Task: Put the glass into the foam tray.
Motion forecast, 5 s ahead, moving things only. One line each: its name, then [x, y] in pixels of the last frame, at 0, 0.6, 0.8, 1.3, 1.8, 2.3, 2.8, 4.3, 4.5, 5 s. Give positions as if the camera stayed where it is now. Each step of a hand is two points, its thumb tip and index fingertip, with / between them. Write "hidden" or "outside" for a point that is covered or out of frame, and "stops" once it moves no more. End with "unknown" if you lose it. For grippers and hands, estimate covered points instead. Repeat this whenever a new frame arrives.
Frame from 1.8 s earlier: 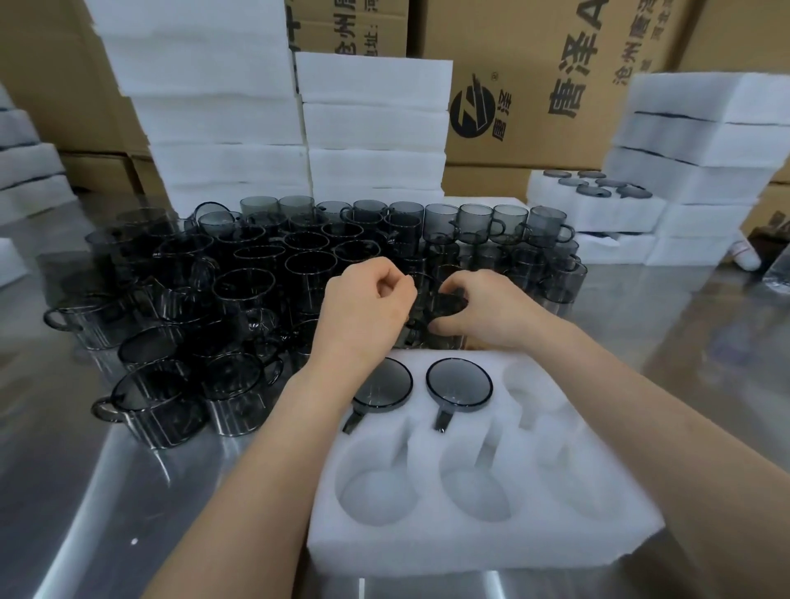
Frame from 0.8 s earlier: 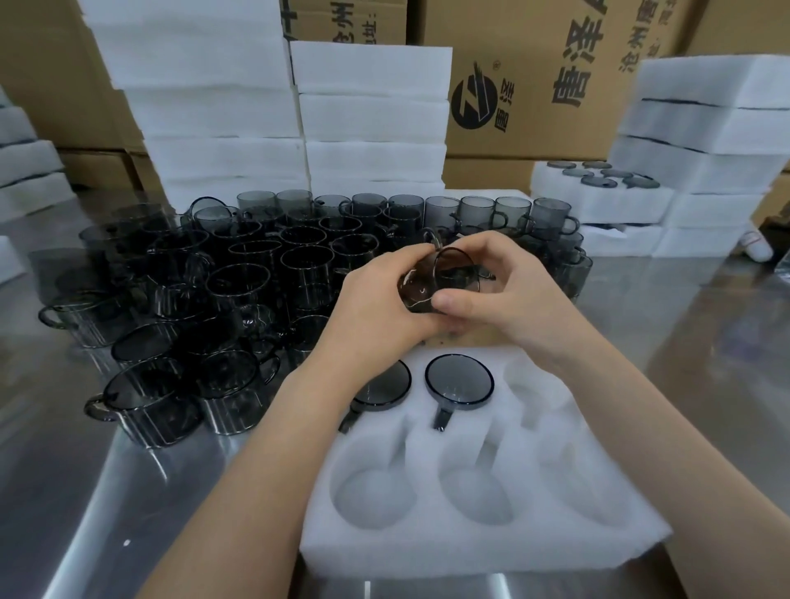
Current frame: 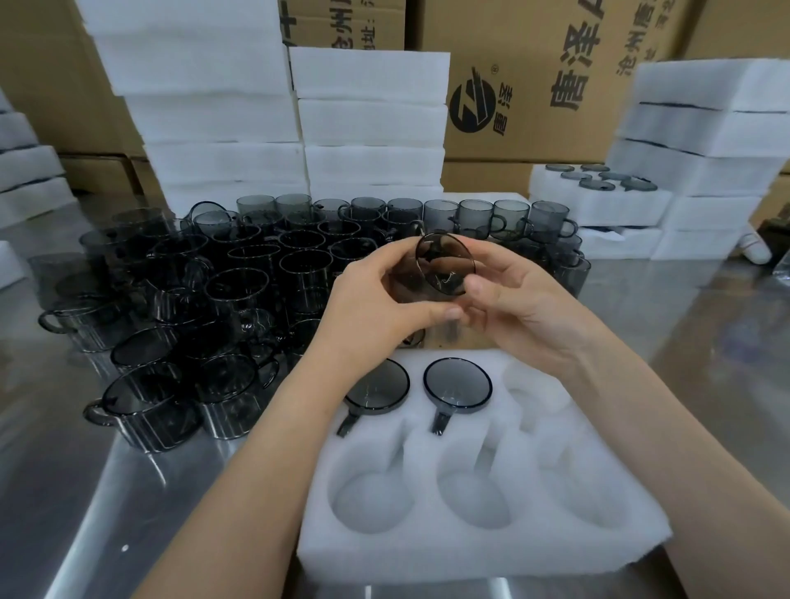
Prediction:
smoky glass mug: [434, 268] [449, 300] [442, 290] [458, 262] [442, 265] [437, 255] [429, 259] [454, 268] [452, 273] [465, 271]
left hand: [463, 314]/[446, 247] [467, 347]/[466, 262] [465, 332]/[425, 255] [429, 257]/[449, 240] [459, 294]/[436, 220] [451, 294]/[430, 207] [445, 284]/[418, 210] [466, 316]/[456, 216] [469, 315]/[452, 221] [472, 326]/[481, 229]
right hand: [457, 286]/[437, 246] [449, 255]/[472, 280] [458, 253]/[441, 260] [488, 245]/[477, 241] [486, 230]/[488, 278] [478, 234]/[472, 280] [482, 250]/[472, 212] [479, 235]/[431, 244] [470, 244]/[428, 254] [484, 222]/[422, 224]

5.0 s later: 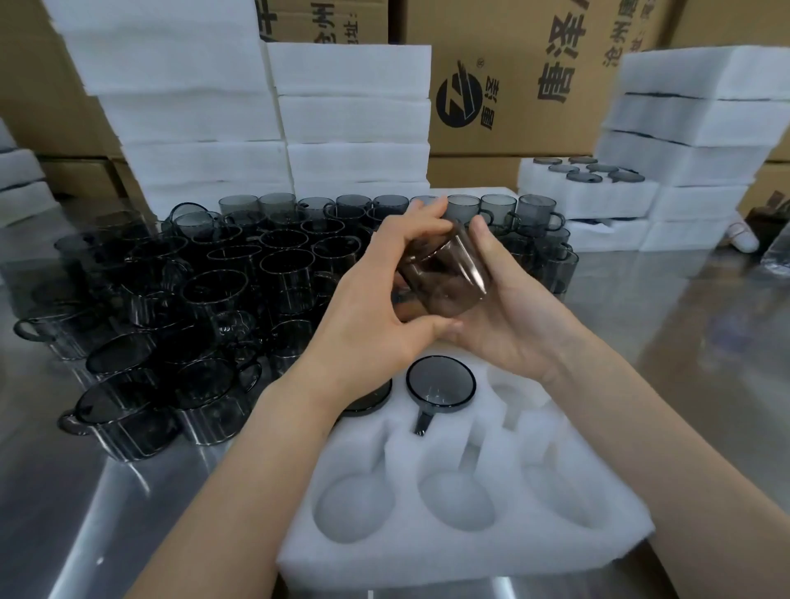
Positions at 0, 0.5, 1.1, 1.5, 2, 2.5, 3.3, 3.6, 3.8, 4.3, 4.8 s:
smoky glass mug: [444, 268] [440, 273] [457, 277] [443, 260] [444, 263] [444, 263] [460, 250] [520, 344] [533, 375] [517, 382] [520, 376]
left hand: [453, 323]/[458, 225] [457, 314]/[436, 204] [449, 326]/[448, 225] [455, 294]/[432, 222] [430, 277]/[427, 211] [436, 266]/[421, 220] [421, 262]/[422, 207] [401, 265]/[424, 257] [410, 275]/[430, 274] [411, 283]/[433, 282] [414, 287]/[436, 286]
right hand: [462, 217]/[402, 221] [446, 244]/[411, 242] [473, 230]/[469, 236] [457, 240]/[454, 224] [450, 244]/[439, 218] [461, 233]/[448, 217] [459, 262]/[459, 201] [530, 391]/[502, 339] [556, 397]/[512, 392] [489, 374]/[457, 375] [466, 420]/[437, 340]

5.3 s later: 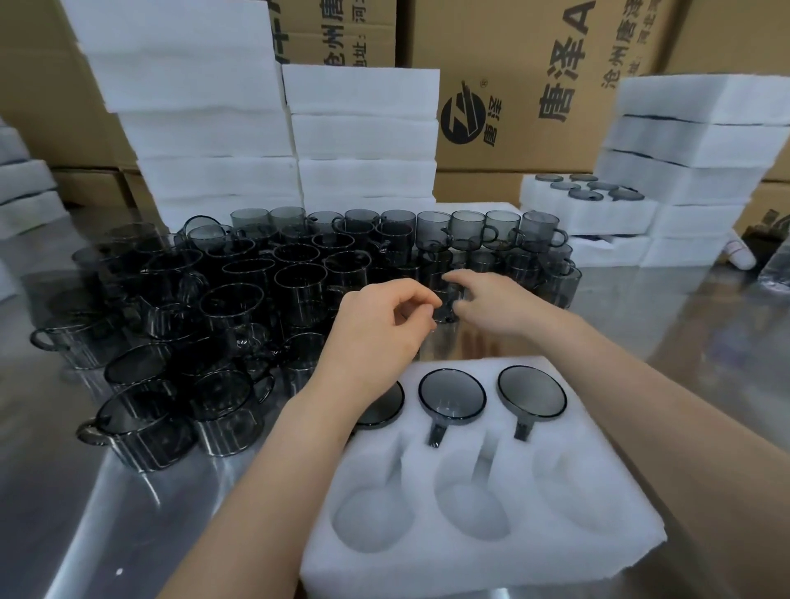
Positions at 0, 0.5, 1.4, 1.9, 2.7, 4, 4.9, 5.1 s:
smoky glass mug: [446, 299] [449, 285] [445, 254] [434, 294] [449, 318] [459, 307] [436, 291] [436, 297]
white six-slot foam tray: [473, 472] [475, 463] [477, 435] stops
left hand: [423, 307]/[443, 306] [440, 311]/[452, 322] [438, 281]/[446, 280] [453, 327]/[430, 261] [458, 348]/[452, 266] [485, 349]/[462, 264] [458, 318]/[434, 253] [469, 322]/[448, 256]
right hand: [455, 302]/[441, 276] [458, 278]/[461, 297] [453, 260]/[450, 273] [447, 285]/[433, 289] [446, 298]/[464, 290] [478, 259]/[475, 285] [465, 276]/[434, 258] [457, 300]/[443, 262]

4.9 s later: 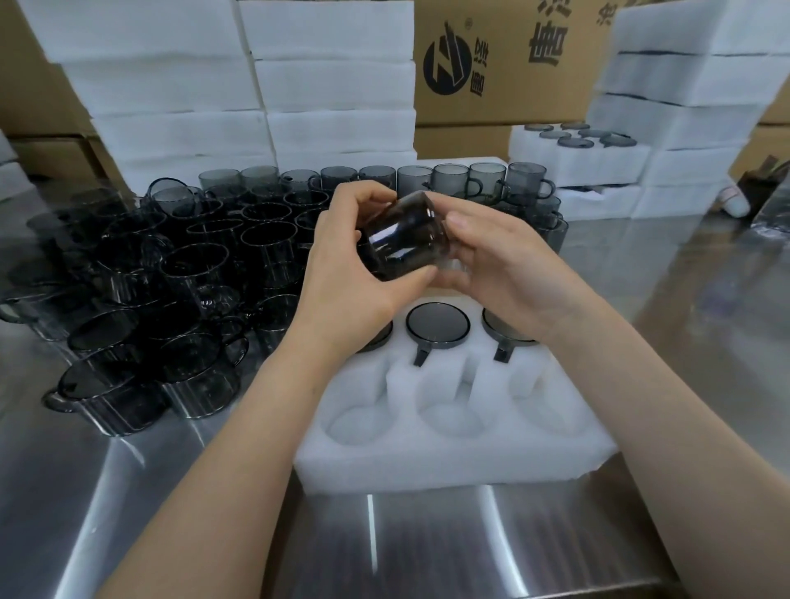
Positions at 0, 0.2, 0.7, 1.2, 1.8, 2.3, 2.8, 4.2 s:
smoky glass mug: [404, 237] [404, 244] [430, 262] [415, 245] [409, 225] [404, 214] [415, 224] [442, 228]
left hand: [431, 267]/[401, 197] [442, 270]/[419, 201] [447, 300]/[440, 209] [441, 282]/[427, 202] [426, 253]/[401, 189] [414, 223]/[405, 199] [412, 214]/[430, 216] [452, 274]/[436, 190]
right hand: [438, 222]/[406, 206] [429, 247]/[415, 209] [430, 211]/[457, 228] [440, 248]/[435, 217] [454, 201]/[451, 235] [463, 203]/[436, 225] [473, 192]/[448, 229] [473, 184]/[434, 198]

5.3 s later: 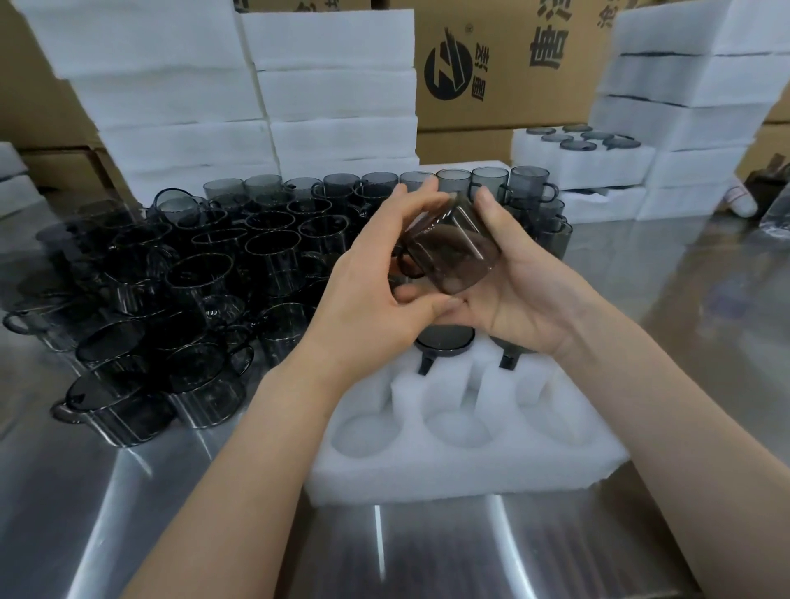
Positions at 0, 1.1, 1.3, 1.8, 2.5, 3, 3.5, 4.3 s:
smoky glass mug: [449, 245] [435, 237] [400, 225] [403, 270] [366, 403] [360, 422] [363, 413] [363, 413]
smoky glass mug: hidden hidden hidden hidden [385, 288] [385, 288] [381, 283] [394, 248]
left hand: [449, 301]/[449, 197] [468, 287]/[433, 191] [413, 227]/[401, 185] [338, 200]/[391, 216] [365, 247]/[391, 247] [367, 249]/[391, 249] [303, 240]/[329, 226] [423, 275]/[405, 212]
right hand: [467, 192]/[396, 219] [475, 195]/[424, 210] [430, 238]/[423, 187] [421, 300]/[394, 213] [407, 405]/[296, 385] [346, 495]/[299, 390] [388, 280]/[382, 274] [427, 233]/[404, 218]

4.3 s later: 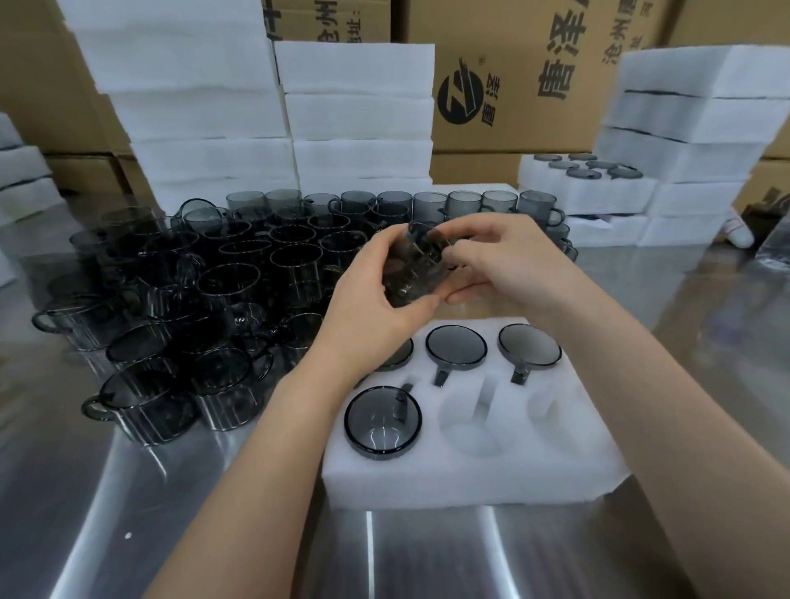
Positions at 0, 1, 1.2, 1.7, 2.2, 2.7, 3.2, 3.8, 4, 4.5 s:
smoky glass mug: [415, 267] [441, 288] [435, 277] [424, 277] [420, 261] [428, 269] [428, 251] [442, 290] [433, 254] [441, 278]
left hand: [442, 294]/[426, 234] [463, 330]/[453, 251] [464, 322]/[443, 252] [459, 310]/[440, 260] [464, 291]/[424, 230] [448, 299]/[424, 223] [418, 255]/[409, 227] [467, 317]/[452, 247] [445, 285]/[421, 230] [453, 317]/[448, 244]
right hand: [445, 254]/[425, 239] [437, 242]/[470, 267] [452, 245]/[459, 267] [428, 289]/[446, 271] [470, 222]/[440, 232] [456, 242]/[468, 277] [466, 243]/[443, 240] [465, 218]/[476, 282] [473, 218]/[454, 211] [452, 239]/[466, 248]

